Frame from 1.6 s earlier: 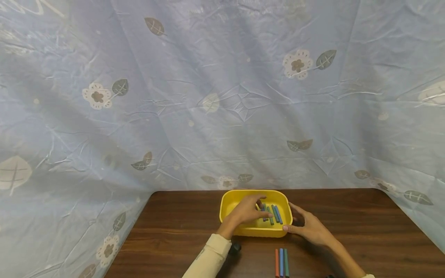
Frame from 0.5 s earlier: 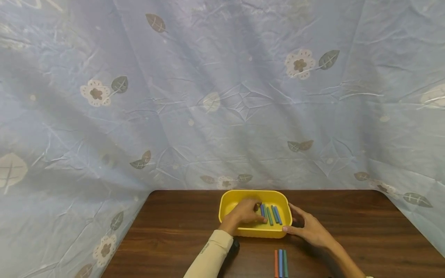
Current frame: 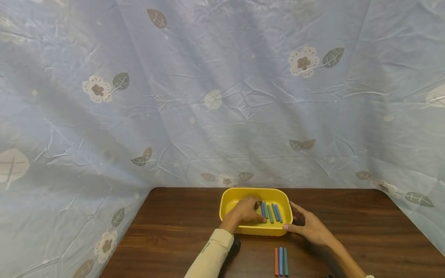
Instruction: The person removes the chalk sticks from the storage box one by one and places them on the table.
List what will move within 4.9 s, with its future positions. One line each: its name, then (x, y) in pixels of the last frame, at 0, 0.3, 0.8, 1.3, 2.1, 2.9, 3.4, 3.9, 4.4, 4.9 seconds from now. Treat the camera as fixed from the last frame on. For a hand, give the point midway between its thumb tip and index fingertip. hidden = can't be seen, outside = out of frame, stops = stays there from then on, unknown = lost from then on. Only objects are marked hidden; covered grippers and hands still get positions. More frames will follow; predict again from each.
blue-violet chalk stick: (263, 210) (263, 210) (263, 209) (263, 207) (264, 209) (267, 225) (268, 234) (270, 243) (272, 250) (271, 253)
left hand: (264, 214) (264, 213) (264, 211) (264, 208) (264, 208) (267, 224) (270, 234) (271, 244) (273, 249) (271, 254)

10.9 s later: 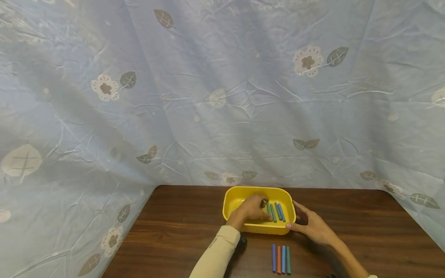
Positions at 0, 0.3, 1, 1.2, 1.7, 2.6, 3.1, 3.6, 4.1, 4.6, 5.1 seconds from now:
green chalk stick: (268, 209) (268, 209) (269, 201) (269, 200) (272, 208) (266, 224) (264, 238) (267, 245) (268, 248) (270, 249) (269, 254)
left hand: (269, 210) (269, 209) (269, 200) (269, 200) (272, 207) (267, 223) (265, 236) (269, 243) (269, 247) (269, 249) (270, 253)

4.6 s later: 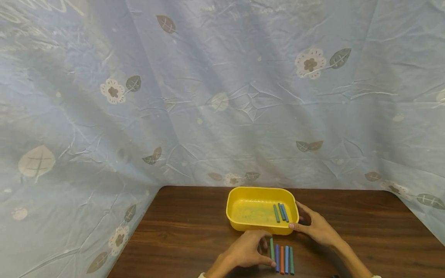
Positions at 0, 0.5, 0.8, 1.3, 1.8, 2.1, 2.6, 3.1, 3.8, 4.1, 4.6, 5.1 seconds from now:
left hand: (273, 249) (273, 253) (273, 254) (274, 255) (274, 256) (274, 256) (274, 256) (274, 253) (280, 223) (280, 211) (280, 204) (278, 205)

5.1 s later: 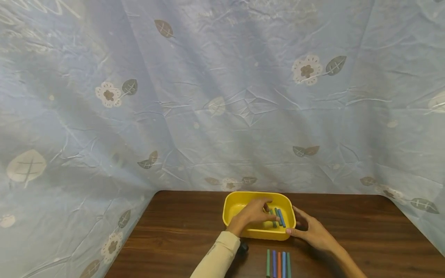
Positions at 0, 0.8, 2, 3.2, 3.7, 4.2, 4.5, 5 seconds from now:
green chalk stick: (273, 218) (273, 217) (273, 217) (274, 213) (271, 217) (268, 226) (267, 232) (268, 247)
left hand: (275, 210) (275, 220) (274, 221) (274, 212) (271, 216) (269, 225) (268, 232) (268, 246)

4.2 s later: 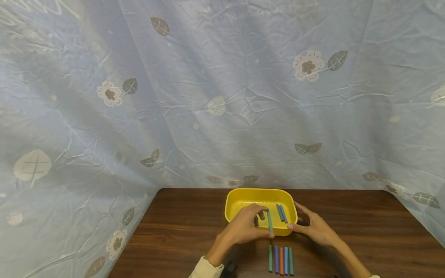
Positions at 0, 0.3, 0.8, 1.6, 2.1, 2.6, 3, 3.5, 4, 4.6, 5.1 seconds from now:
green chalk stick: (270, 222) (269, 228) (270, 243) (267, 252) (267, 255) stops
left hand: (271, 221) (270, 228) (271, 242) (268, 250) (267, 253) stops

